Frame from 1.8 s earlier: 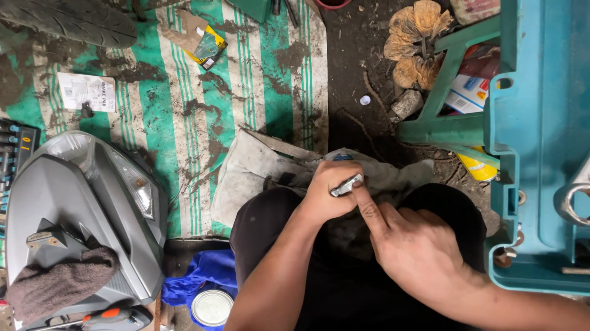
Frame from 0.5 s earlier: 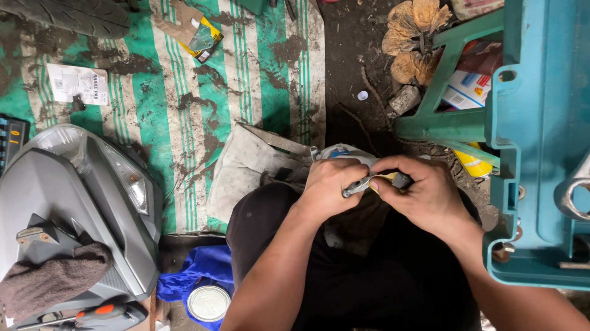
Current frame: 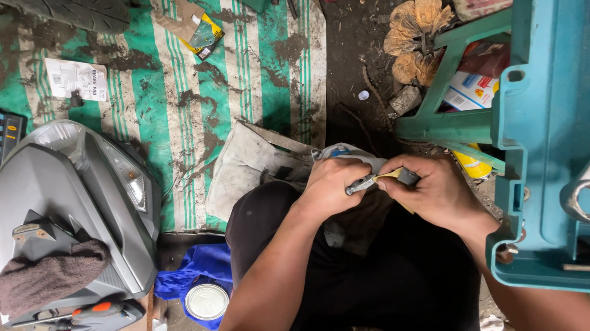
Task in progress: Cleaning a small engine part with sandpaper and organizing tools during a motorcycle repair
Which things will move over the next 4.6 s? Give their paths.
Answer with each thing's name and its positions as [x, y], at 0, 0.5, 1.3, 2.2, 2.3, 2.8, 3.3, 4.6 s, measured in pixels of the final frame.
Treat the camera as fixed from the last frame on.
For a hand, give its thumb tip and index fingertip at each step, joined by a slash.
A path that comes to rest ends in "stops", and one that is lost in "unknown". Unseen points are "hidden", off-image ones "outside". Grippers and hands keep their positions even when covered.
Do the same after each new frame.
silver metal brake lever: [360, 185] [361, 185] [363, 189] [365, 195] [364, 197] [363, 200] [362, 197] [365, 195]
folded gray and yellow sandpaper: [397, 176] [395, 176] [391, 185] [394, 182] [392, 183] [385, 195] [383, 191] [394, 183]
left hand: [363, 182]/[367, 176] [362, 183]/[362, 182] [354, 195]/[358, 196] [361, 202]/[355, 206] [361, 203]/[354, 207] [360, 208]/[353, 211] [358, 204]/[352, 206] [355, 199]/[366, 191]
right hand: [388, 186]/[382, 178] [387, 186]/[379, 176] [384, 188]/[381, 183] [387, 194]/[383, 189] [387, 194]/[384, 189] [381, 199]/[381, 197] [387, 198]/[386, 193] [383, 195]/[388, 202]

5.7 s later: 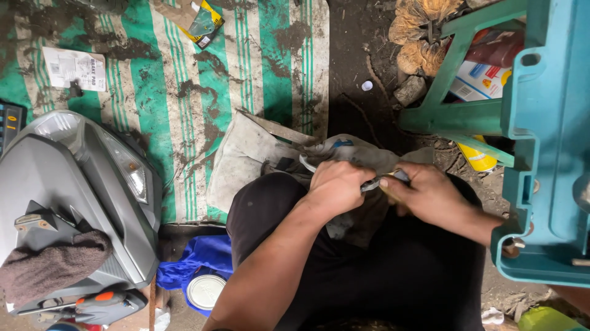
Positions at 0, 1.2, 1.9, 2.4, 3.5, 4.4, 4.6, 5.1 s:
silver metal brake lever: [369, 185] [353, 182] [328, 143] [327, 182] [381, 257] [366, 240] [361, 238] [369, 241]
folded gray and yellow sandpaper: [396, 177] [383, 179] outside hidden hidden hidden hidden hidden
blue-handled wire brush: hidden hidden hidden hidden hidden [467, 205] [438, 209] [470, 212]
left hand: [361, 191]/[366, 182] [367, 178]/[360, 174] [355, 140]/[338, 152] [354, 181]/[341, 195] [406, 256]/[377, 268] [379, 246]/[373, 236] [378, 240]/[371, 231] [386, 236]/[374, 231]
right hand: [386, 183]/[390, 186] [372, 174]/[375, 190] outside outside unknown

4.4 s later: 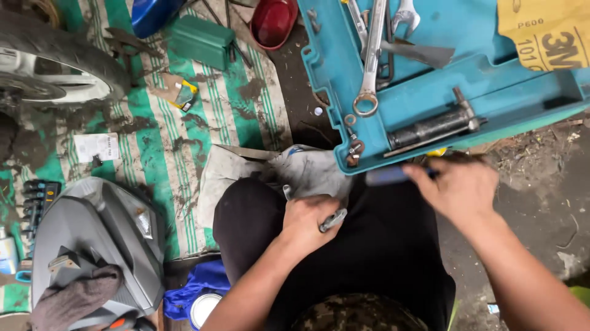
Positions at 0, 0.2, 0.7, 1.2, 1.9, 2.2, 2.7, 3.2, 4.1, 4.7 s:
silver metal brake lever: [332, 220] [332, 223] [339, 224] [341, 222] [326, 215] [331, 214] [337, 209] [332, 204] [333, 204] [310, 207]
blue-handled wire brush: [398, 174] [386, 183] [410, 176] [378, 201] [368, 191] [376, 180] [350, 218] [358, 186] [355, 189] [333, 193]
left hand: [343, 222]/[337, 216] [345, 221]/[339, 216] [351, 217]/[342, 216] [358, 217]/[341, 218] [342, 213]/[334, 213] [338, 213]/[332, 210] [348, 204]/[341, 207] [344, 207]/[345, 202] [350, 209]/[343, 206] [335, 208]/[311, 218]
right hand: [391, 190]/[415, 189] [385, 193]/[409, 195] [401, 186]/[429, 191] [380, 204]/[406, 192] [362, 196]/[394, 186] [370, 186]/[389, 159] [360, 204]/[377, 182] [353, 210]/[381, 201] [369, 199]/[393, 197] [337, 192]/[344, 188]

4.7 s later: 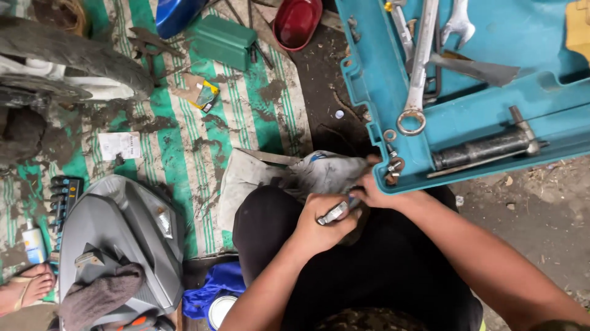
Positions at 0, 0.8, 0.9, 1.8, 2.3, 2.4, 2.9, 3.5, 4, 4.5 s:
silver metal brake lever: [334, 213] [228, 220] [250, 221] [288, 250] [331, 266] [332, 255] [335, 225] [339, 227] [342, 228] [335, 245]
left hand: [359, 215]/[335, 225] [264, 201]/[250, 226] [285, 209]/[267, 228] [251, 226]/[274, 226] [310, 240]/[326, 242] [313, 235]/[329, 231] [297, 196]/[334, 197] [311, 207]/[350, 209] [313, 207]/[350, 210] [322, 215]/[330, 219]
right hand: [355, 195]/[362, 190] [335, 168]/[333, 156] [332, 166]/[330, 150] [439, 195]/[443, 187] [373, 206]/[371, 194] [374, 206]/[372, 193] [391, 266]/[367, 220] [363, 263]/[340, 221] [369, 263]/[343, 225] [490, 213]/[503, 184]

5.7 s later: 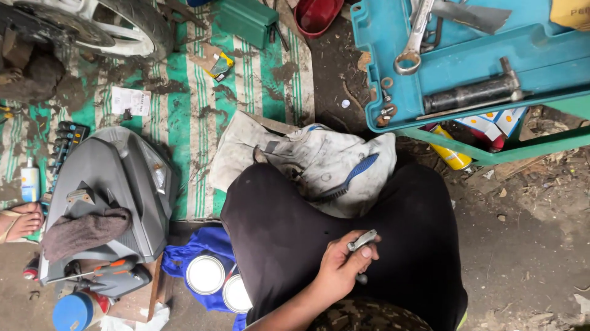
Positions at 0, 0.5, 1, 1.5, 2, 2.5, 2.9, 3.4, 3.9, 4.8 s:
silver metal brake lever: [361, 244] [324, 218] [294, 227] [261, 168] [274, 170] [312, 181] [327, 180] [335, 191] [335, 191] [334, 183]
small gray sandpaper strip: [271, 146] [271, 146] [269, 136] [277, 144] [299, 150] [334, 154] [326, 145] [331, 161] [331, 159] [336, 157]
left hand: [372, 250]/[379, 242] [333, 221]/[339, 213] [304, 228]/[307, 221] [297, 164]/[275, 167] [315, 170]/[288, 170] [335, 177]/[322, 182] [342, 179]/[324, 184] [347, 189]/[338, 186] [346, 186]/[337, 186] [345, 186]/[333, 185]

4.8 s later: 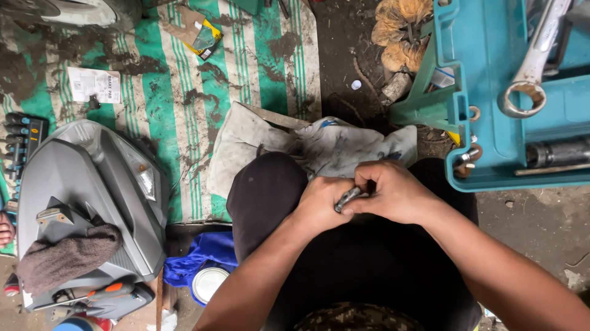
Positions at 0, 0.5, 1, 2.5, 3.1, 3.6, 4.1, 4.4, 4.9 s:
silver metal brake lever: [347, 200] [345, 199] [346, 196] [346, 208] [349, 209] [347, 206] [348, 206] [348, 210] [349, 212]
small gray sandpaper strip: [363, 194] [369, 181] [370, 190] [351, 201] [356, 201] [351, 201] [360, 197] [358, 201] [360, 202]
left hand: [360, 203]/[345, 202] [359, 197]/[347, 203] [361, 197]/[344, 204] [359, 211]/[350, 209] [361, 215]/[361, 211] [363, 215]/[362, 219] [364, 217]/[360, 216] stops
right hand: [350, 214]/[365, 196] [357, 192]/[367, 188] [379, 187]/[374, 187] [356, 209]/[362, 190] [359, 207]/[343, 183] [355, 210]/[342, 188] [359, 209]/[345, 190] [355, 209]/[347, 195] [363, 203]/[347, 187]

